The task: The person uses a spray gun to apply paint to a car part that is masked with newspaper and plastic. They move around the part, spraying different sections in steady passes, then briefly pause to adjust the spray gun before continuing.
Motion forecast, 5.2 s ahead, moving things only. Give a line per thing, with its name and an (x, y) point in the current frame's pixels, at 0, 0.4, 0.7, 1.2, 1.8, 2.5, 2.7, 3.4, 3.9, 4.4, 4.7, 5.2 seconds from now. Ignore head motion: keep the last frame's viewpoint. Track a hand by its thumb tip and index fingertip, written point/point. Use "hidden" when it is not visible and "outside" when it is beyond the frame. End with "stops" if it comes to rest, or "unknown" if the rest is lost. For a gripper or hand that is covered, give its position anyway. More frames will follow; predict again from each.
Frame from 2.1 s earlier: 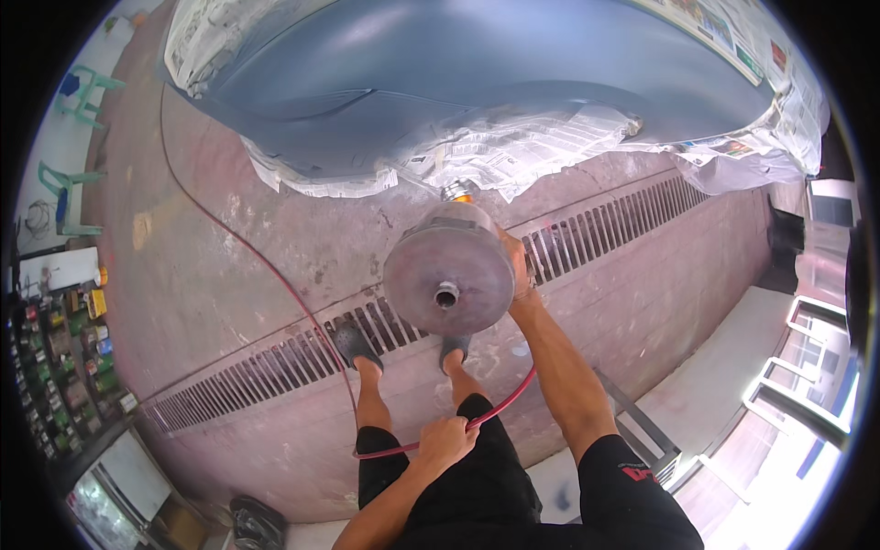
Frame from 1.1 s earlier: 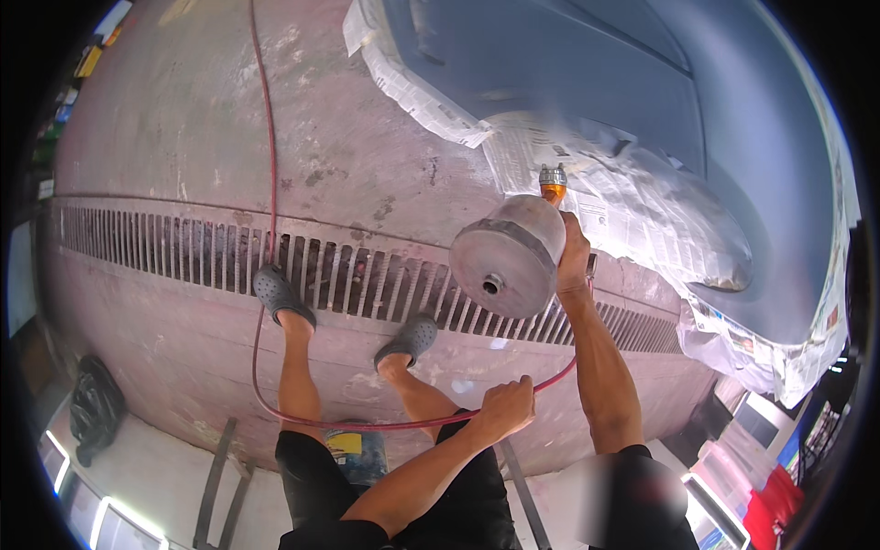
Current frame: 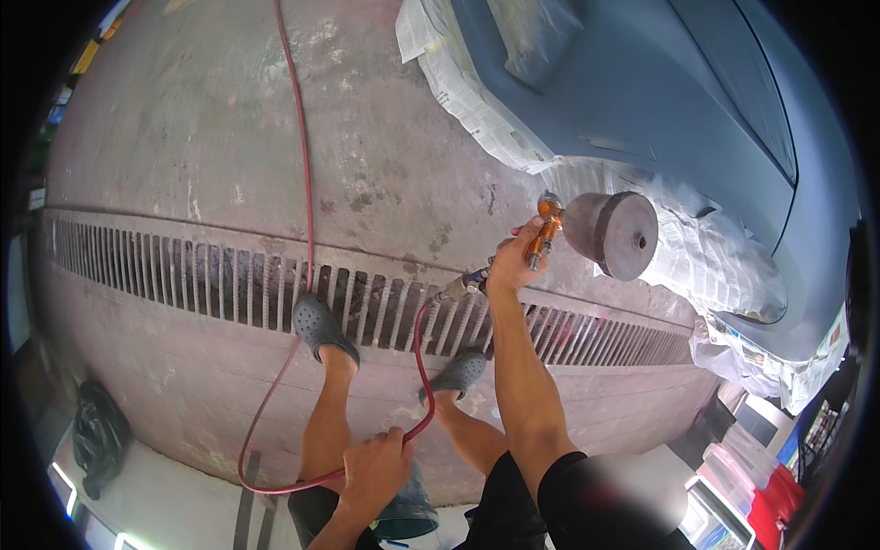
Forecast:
orange spray gun with paint cup: (577, 225) (514, 165) (581, 225) (565, 198) (646, 257) (692, 294) (709, 309) (749, 260) (809, 357) (815, 148) (842, 292) hidden
red air hose: (316, 483) (277, 466) (258, 478) (216, 494) (229, 493) (239, 497) (237, 497) (249, 501) (232, 506) (189, 515) (133, 501) (110, 420)
left hand: (409, 444)/(395, 446) (372, 432)/(358, 432) (354, 458)/(342, 455) (307, 494)/(294, 482) (314, 483)/(299, 476) (322, 484)/(308, 482) (323, 483)/(308, 483) (332, 485)/(317, 485) (328, 493)/(311, 486) (269, 520)/(254, 514) (195, 513)/(183, 509) (101, 439)/(99, 439)
right hand: (536, 217)/(522, 222) (473, 165)/(460, 175) (540, 213)/(525, 217) (517, 185)/(492, 197) (605, 239)/(569, 252) (655, 277)/(616, 292) (673, 287)/(636, 297) (715, 248)/(669, 265) (792, 344)/(754, 348) (802, 126)/(736, 141) (837, 266)/(789, 254) unknown

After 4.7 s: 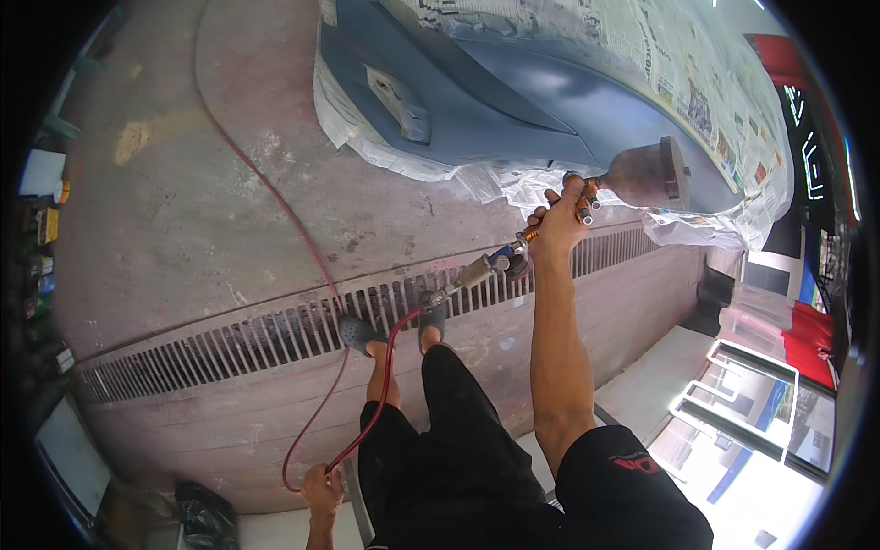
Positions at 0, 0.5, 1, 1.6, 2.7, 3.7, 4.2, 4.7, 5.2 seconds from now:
orange spray gun with paint cup: (605, 183) (505, 96) outside (354, 9) (330, 69) outside (285, 13) (283, 89) (366, 135)
red air hose: (294, 489) (267, 435) (200, 369) (131, 300) (175, 167) (100, 211) (82, 194) (90, 186) (114, 188)
left hand: (339, 467)/(330, 473) (265, 450)/(260, 456) (191, 383)/(188, 390) (120, 311)/(115, 318) (219, 177)/(213, 177) (126, 239)/(121, 234) (109, 206)/(100, 214) (116, 218)/(110, 218) (142, 238)/(135, 234)
right hand: (581, 179)/(559, 185) (473, 94)/(455, 107) outside/(333, 23) (327, 10)/(315, 29) (317, 49)/(330, 58) outside (261, 12)/(251, 24) (265, 71)/(262, 80) (339, 118)/(327, 129)

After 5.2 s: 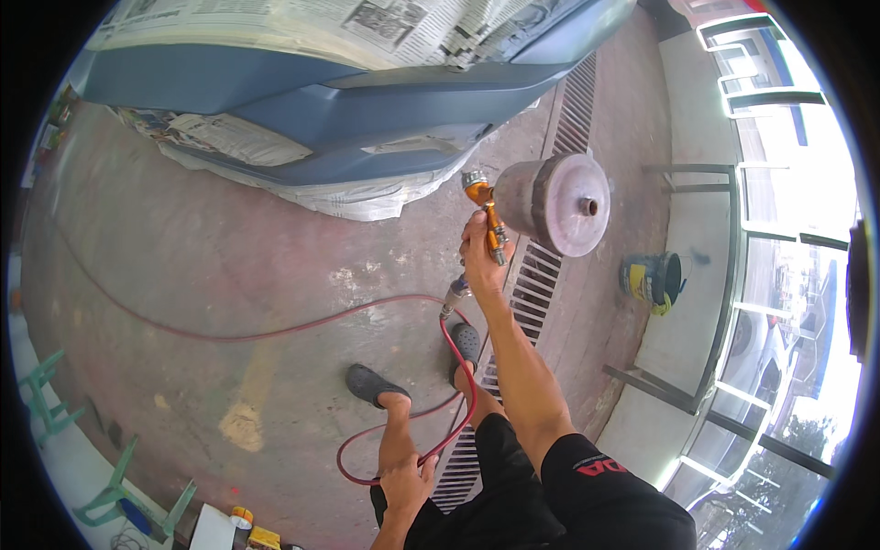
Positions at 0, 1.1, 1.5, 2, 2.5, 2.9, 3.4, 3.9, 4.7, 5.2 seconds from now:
orange spray gun with paint cup: (514, 201) (472, 196) (410, 201) (520, 193) (455, 164) (471, 157) (488, 170) (506, 180) (475, 178) (384, 194)
red air hose: (357, 480) (350, 397) (349, 396) (350, 388) (366, 378) (365, 380) (365, 379) (365, 376) (366, 378) (356, 389)
left hand: (434, 459)/(419, 465) (417, 386)/(399, 378) (415, 381)/(397, 374) (415, 380)/(399, 371) (428, 388)/(414, 380) (427, 388)/(416, 381) (423, 390)/(415, 382) (423, 386)/(415, 379) (414, 388)/(415, 384) (406, 395)/(405, 390)
right hand: (474, 213)/(465, 229) (443, 211)/(426, 216) (385, 223)/(376, 228) (494, 197)/(473, 194) (441, 189)/(458, 189) (450, 178)/(467, 178) (467, 185)/(467, 191) (487, 187)/(478, 186) (457, 185)/(452, 189) (371, 203)/(370, 214)

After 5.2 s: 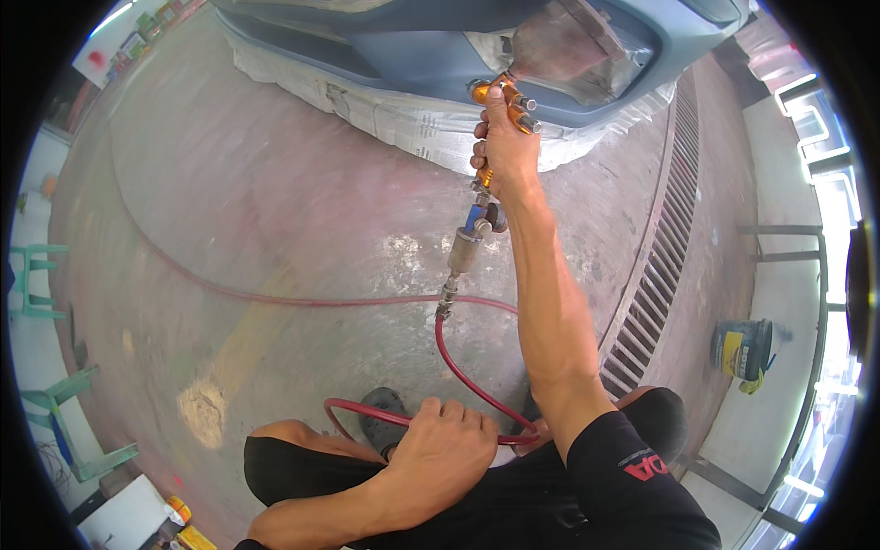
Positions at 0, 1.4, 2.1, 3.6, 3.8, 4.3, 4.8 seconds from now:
orange spray gun with paint cup: (516, 80) (406, 83) (541, 130) outside (612, 15) (731, 171) (607, 179)
red air hose: (371, 411) (309, 447) (316, 441) (364, 417) (373, 417) (456, 418) (480, 391)
left hand: (467, 445)/(467, 436) (424, 442)/(397, 417) (419, 444)/(406, 410) (459, 455)/(459, 438) (462, 458)/(462, 442) (426, 430)/(419, 412) (474, 404)/(460, 394)
right hand: (493, 86)/(483, 114) (380, 102)/(361, 125) (512, 130)/(483, 130) (438, 16)/(445, 51) (569, 25)/(559, 52) (722, 162)/(692, 162) (607, 195)/(574, 208)

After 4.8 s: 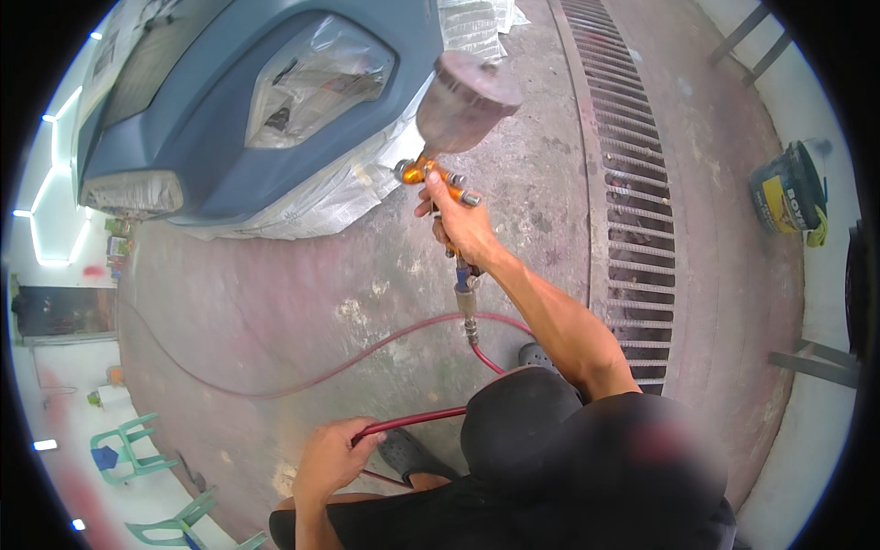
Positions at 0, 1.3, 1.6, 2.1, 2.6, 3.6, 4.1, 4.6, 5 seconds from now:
orange spray gun with paint cup: (432, 151) (304, 211) (286, 219) (160, 269) (204, 258) (153, 257) (132, 239) (115, 221) (118, 248)
red air hose: (392, 423) (323, 471) (335, 520) (278, 548) (206, 451) (149, 387) (132, 372) (128, 360) (128, 389)
left hand: (381, 437)/(377, 430) (309, 486)/(308, 493) (322, 541)/(326, 549) outside (201, 462)/(203, 472) (144, 394)/(144, 403) (127, 379)/(128, 390) (122, 369)/(123, 379) (121, 395)/(120, 400)
right hand: (433, 171)/(428, 201) (299, 234)/(310, 249) (272, 247)/(293, 265) (159, 297)/(181, 310) (197, 273)/(220, 264) (159, 267)/(165, 280) (136, 253)/(140, 260) (117, 236)/(123, 241) (121, 260)/(130, 261)

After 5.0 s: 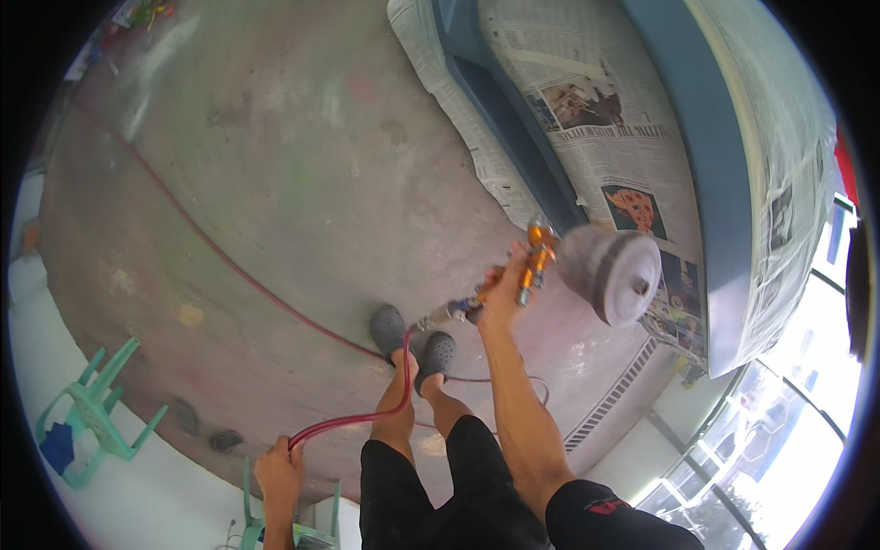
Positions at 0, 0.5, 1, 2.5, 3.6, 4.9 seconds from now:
orange spray gun with paint cup: (567, 256) (584, 317) (569, 336) (522, 264) (337, 72) (470, 205)
red air hose: (323, 426) (171, 272) (186, 203) (141, 299) (93, 334) (110, 372)
left hand: (298, 444)/(287, 450) (118, 281)/(110, 278) (143, 213)/(134, 210) (114, 330)/(105, 325) (72, 363)/(70, 358) (88, 392)/(83, 378)
right hand: (521, 247)/(510, 244) (576, 305)/(556, 287) (564, 325)/(553, 302) (508, 261)/(484, 232) (285, 84)/(278, 83) (442, 182)/(408, 173)

